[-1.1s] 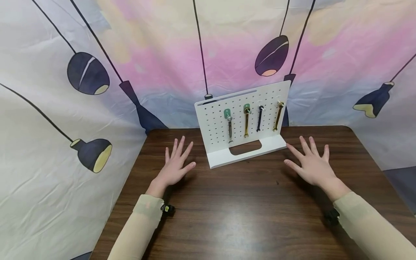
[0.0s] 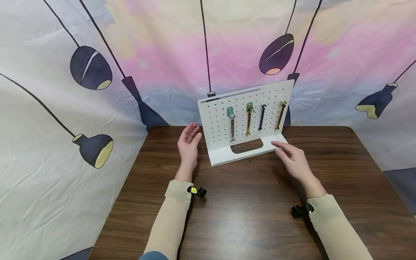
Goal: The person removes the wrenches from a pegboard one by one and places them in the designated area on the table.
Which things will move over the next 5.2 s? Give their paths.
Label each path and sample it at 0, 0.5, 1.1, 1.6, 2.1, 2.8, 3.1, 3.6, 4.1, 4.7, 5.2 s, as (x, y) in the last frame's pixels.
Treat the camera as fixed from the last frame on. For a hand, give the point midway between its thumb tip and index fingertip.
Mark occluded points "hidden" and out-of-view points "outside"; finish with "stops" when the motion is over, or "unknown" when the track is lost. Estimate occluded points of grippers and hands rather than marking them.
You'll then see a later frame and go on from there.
silver wrench: (233, 128) (233, 128) (233, 128) (233, 128) (233, 128) (232, 128) (233, 130) (233, 137) (237, 138) (235, 138) (241, 139)
left hand: (191, 128) (197, 126) (200, 126) (200, 126) stops
right hand: (270, 146) (255, 150) (244, 152) (236, 149) (232, 132) (227, 136) (226, 139) (227, 144) (232, 145) (230, 144) (235, 146)

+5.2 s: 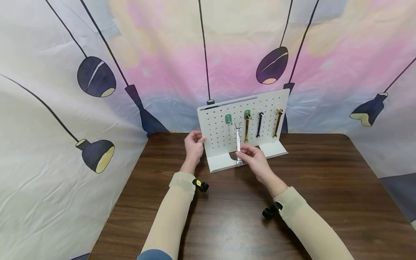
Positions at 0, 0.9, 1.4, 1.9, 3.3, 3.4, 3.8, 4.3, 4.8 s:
silver wrench: (239, 144) (268, 170) (269, 173) (271, 176) stops
right hand: (233, 151) (262, 177) (265, 181) (267, 182) (266, 181) (266, 181) (267, 180) (269, 178) (270, 170)

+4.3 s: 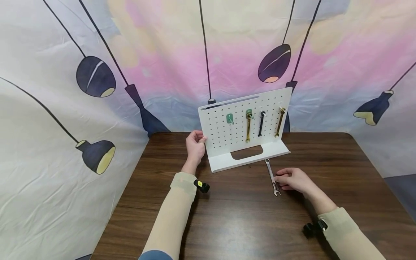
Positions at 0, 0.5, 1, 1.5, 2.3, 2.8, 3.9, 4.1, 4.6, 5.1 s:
gold wrench: (248, 129) (248, 129) (248, 129) (248, 129) (248, 129) (245, 130) (252, 138) (254, 138) stops
right hand: (271, 178) (273, 170) (262, 154) (255, 141) (245, 128) (243, 126) (247, 138) (249, 139) stops

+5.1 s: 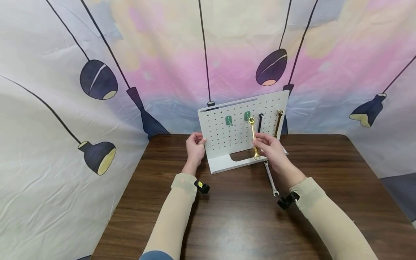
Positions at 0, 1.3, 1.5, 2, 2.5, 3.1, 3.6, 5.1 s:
gold wrench: (254, 139) (255, 139) (258, 142) (271, 154) (280, 167) (280, 173) stops
right hand: (250, 138) (250, 140) (253, 142) (265, 154) (275, 167) (275, 174) stops

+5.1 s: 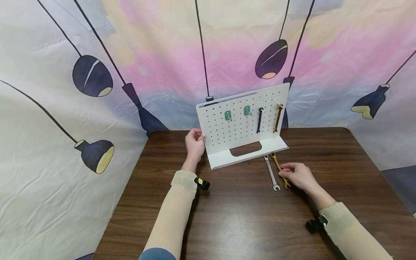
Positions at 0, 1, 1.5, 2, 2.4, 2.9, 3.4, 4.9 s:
right hand: (276, 172) (276, 172) (276, 172) (276, 173) (276, 172) (276, 167) (274, 158) (256, 122)

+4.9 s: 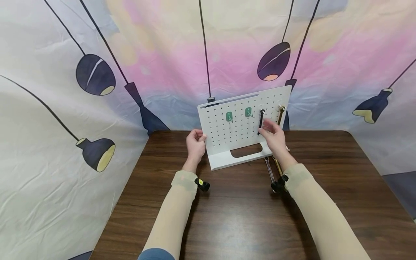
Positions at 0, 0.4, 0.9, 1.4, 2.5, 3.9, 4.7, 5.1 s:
purple wrench: (261, 122) (260, 124) (261, 129) (265, 130) (269, 131) (276, 136) (285, 156) (286, 161)
right hand: (257, 124) (255, 123) (255, 130) (261, 133) (265, 133) (271, 139) (279, 158) (281, 164)

